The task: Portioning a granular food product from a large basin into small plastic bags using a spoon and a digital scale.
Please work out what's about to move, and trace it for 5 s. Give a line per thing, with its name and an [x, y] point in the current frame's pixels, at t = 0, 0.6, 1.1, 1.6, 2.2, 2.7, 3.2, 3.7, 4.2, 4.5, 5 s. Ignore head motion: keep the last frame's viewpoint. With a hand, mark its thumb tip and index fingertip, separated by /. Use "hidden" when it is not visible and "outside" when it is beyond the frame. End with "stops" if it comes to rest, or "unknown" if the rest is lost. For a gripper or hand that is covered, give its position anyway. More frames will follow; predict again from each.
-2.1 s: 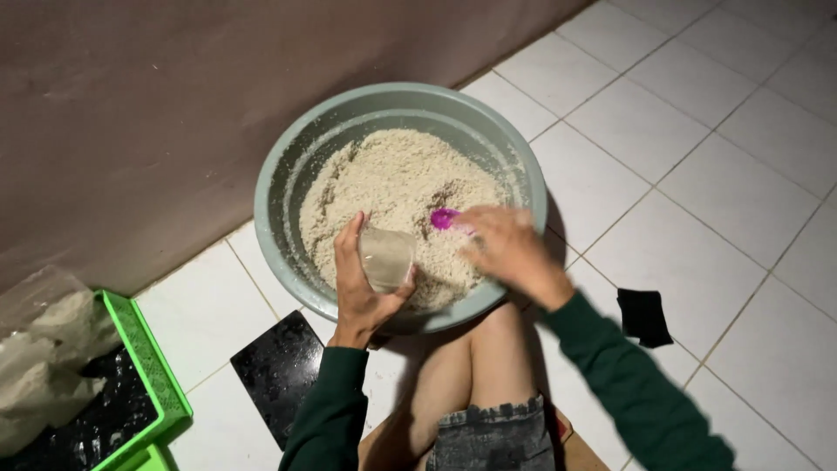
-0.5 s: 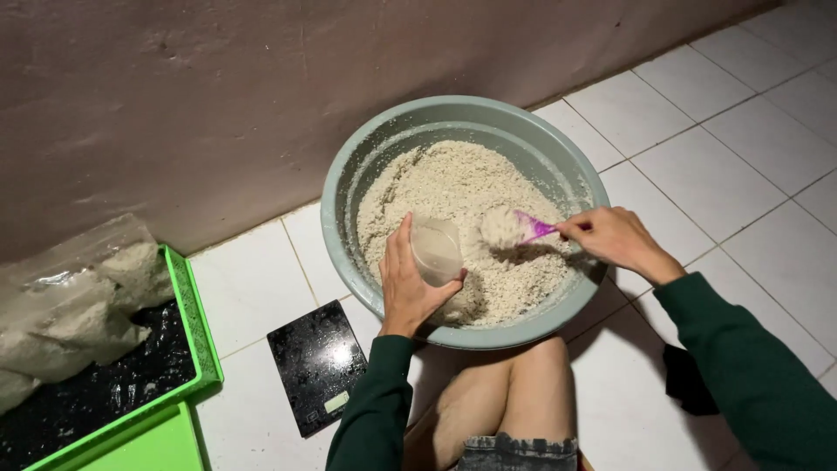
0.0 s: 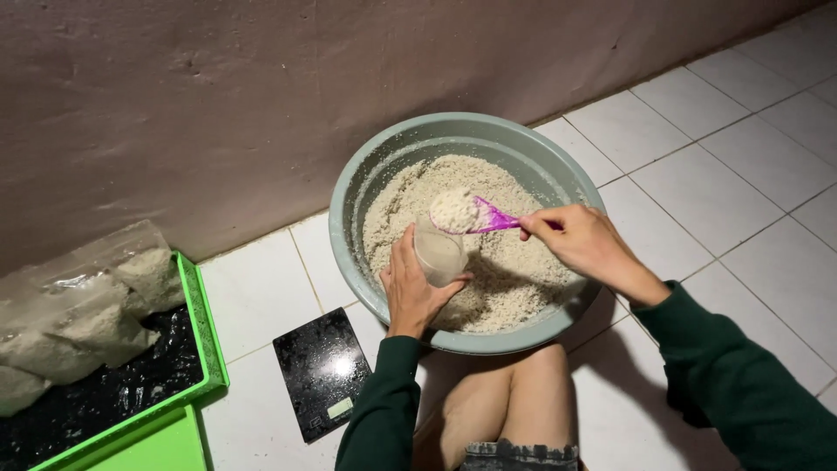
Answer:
purple plastic spoon: [498, 220] [493, 228] [484, 232] [517, 212] [542, 248] [537, 246] [502, 221] [489, 226] [480, 231] [484, 230] [492, 219]
right hand: [531, 225]/[522, 238] [514, 235]/[517, 234] [505, 237]/[513, 233] [546, 222]/[543, 216] [553, 250]/[567, 252] [558, 243]/[566, 255] [526, 213]/[523, 230] [507, 231]/[515, 234] [500, 235]/[512, 235] [506, 235]/[514, 233] [521, 228]/[525, 225]

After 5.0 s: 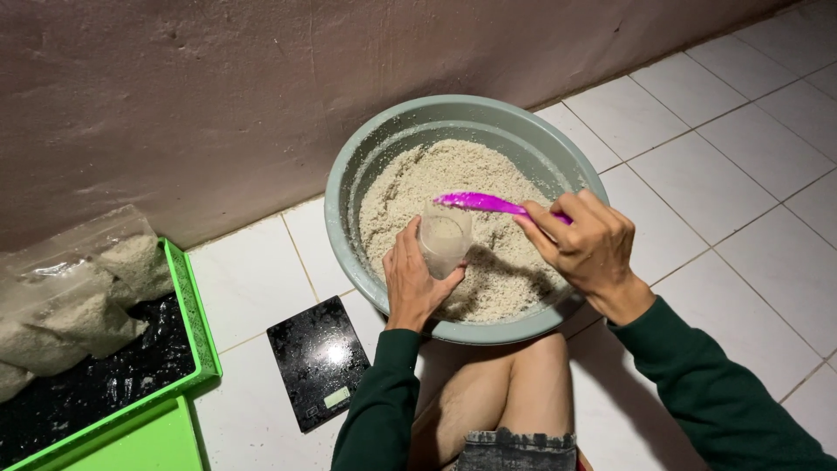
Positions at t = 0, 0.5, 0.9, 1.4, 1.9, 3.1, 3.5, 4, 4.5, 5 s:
purple plastic spoon: [497, 205] [500, 203] [493, 202] [533, 197] [543, 216] [525, 213] [496, 216] [490, 217] stops
right hand: [527, 214]/[532, 211] [525, 213]/[523, 210] [515, 210]/[513, 204] [551, 204]/[557, 201] [559, 223]/[572, 227] [554, 217]/[555, 227] [524, 216]/[521, 221] [515, 222]/[518, 224] [512, 226]/[517, 229] [509, 228]/[517, 229]

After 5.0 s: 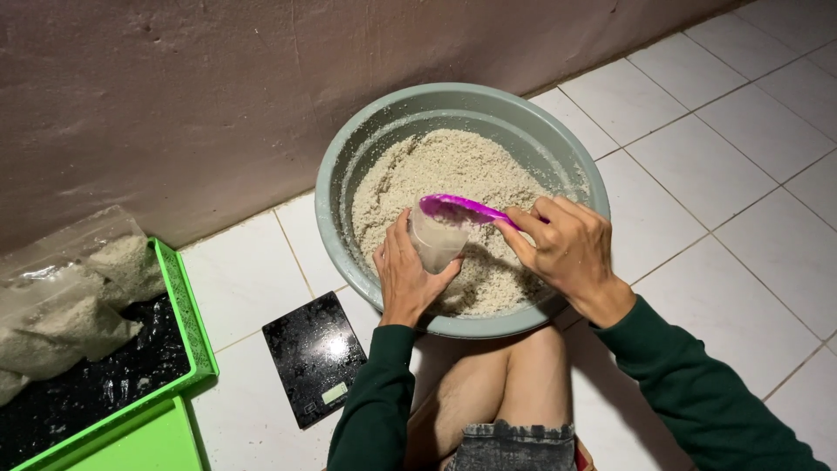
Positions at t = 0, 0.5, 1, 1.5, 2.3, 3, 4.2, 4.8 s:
purple plastic spoon: [480, 211] [505, 186] [534, 213] [528, 232] [502, 195] [487, 205] [525, 176] [537, 223]
right hand: [504, 218]/[512, 219] [540, 199]/[543, 199] [550, 215]/[558, 216] [545, 228]/[552, 238] [531, 199]/[525, 204] [511, 211]/[512, 209] [553, 185]/[552, 186] [550, 218]/[562, 223]

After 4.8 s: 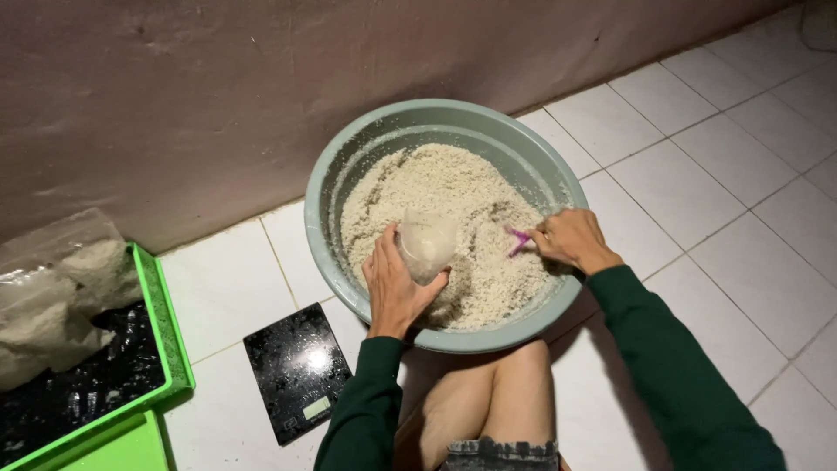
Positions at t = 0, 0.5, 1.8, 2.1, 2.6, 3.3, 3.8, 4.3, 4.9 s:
purple plastic spoon: [522, 238] [526, 240] [471, 225] [468, 224] [467, 223] [550, 203] [517, 235] [522, 237] [483, 214]
right hand: [534, 234]/[545, 238] [545, 236]/[557, 249] [494, 227]/[499, 229] [492, 229]/[500, 234] [495, 229]/[500, 227] [564, 204]/[575, 207] [537, 232]/[543, 238] [541, 237]/[543, 247] [513, 222]/[510, 223]

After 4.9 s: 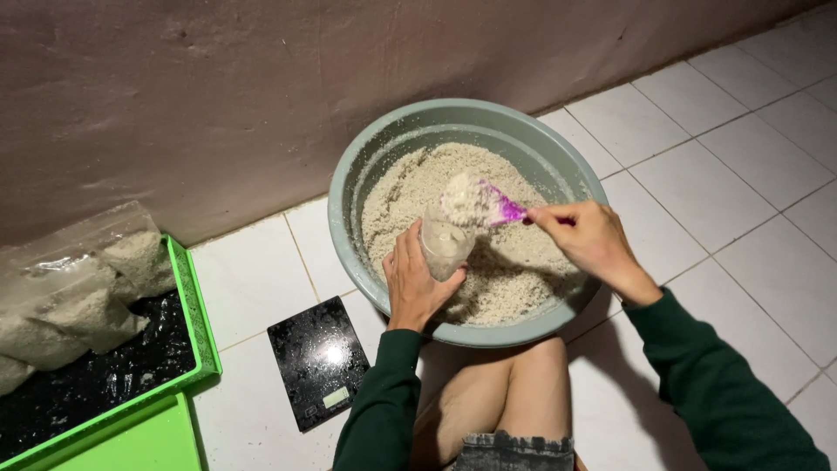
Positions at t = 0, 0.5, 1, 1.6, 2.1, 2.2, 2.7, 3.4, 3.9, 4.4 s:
purple plastic spoon: [506, 211] [503, 221] [495, 222] [556, 207] [533, 238] [536, 241] [546, 221] [504, 219] [527, 200] [535, 251]
small clear plastic zip bag: [446, 245] [450, 244] [450, 244] [451, 242] [447, 242] [446, 243] [446, 244] [448, 243] [447, 244] [434, 257]
left hand: [464, 271]/[422, 218] [462, 275]/[422, 219] [462, 274]/[423, 219] [462, 274]/[423, 217] [460, 275]/[420, 218] [460, 275]/[420, 218] [460, 276]/[420, 219] [463, 275]/[423, 219] [463, 276]/[421, 218] [407, 234]/[416, 220]
right hand: [536, 220]/[533, 220] [524, 229]/[526, 227] [520, 229]/[524, 228] [578, 213]/[583, 215] [549, 238]/[553, 244] [552, 241]/[559, 250] [574, 227]/[572, 233] [528, 228]/[527, 226] [559, 215]/[552, 219] [449, 273]/[454, 265]

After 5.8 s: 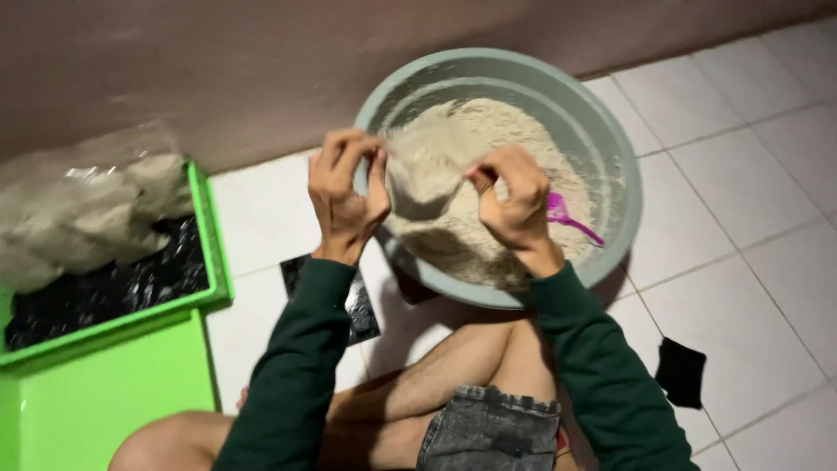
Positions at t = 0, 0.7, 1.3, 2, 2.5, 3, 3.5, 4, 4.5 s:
small clear plastic zip bag: [425, 170] [299, 291] [306, 283] [332, 287] [333, 287] [308, 275] stops
left hand: [386, 149]/[385, 152] [263, 294]/[265, 296] [273, 292]/[274, 287] [286, 323]/[285, 306] [291, 325]/[285, 293] [313, 301]/[274, 238] [320, 290]/[304, 259] [300, 275]/[292, 269] [288, 270]/[288, 268]
right hand: [461, 168]/[470, 175] [330, 272]/[331, 278] [341, 277]/[342, 271] [359, 287]/[352, 276] [353, 288]/[350, 276] [333, 289]/[327, 248] [314, 295]/[311, 256] [321, 264]/[329, 257] [314, 264]/[324, 258]

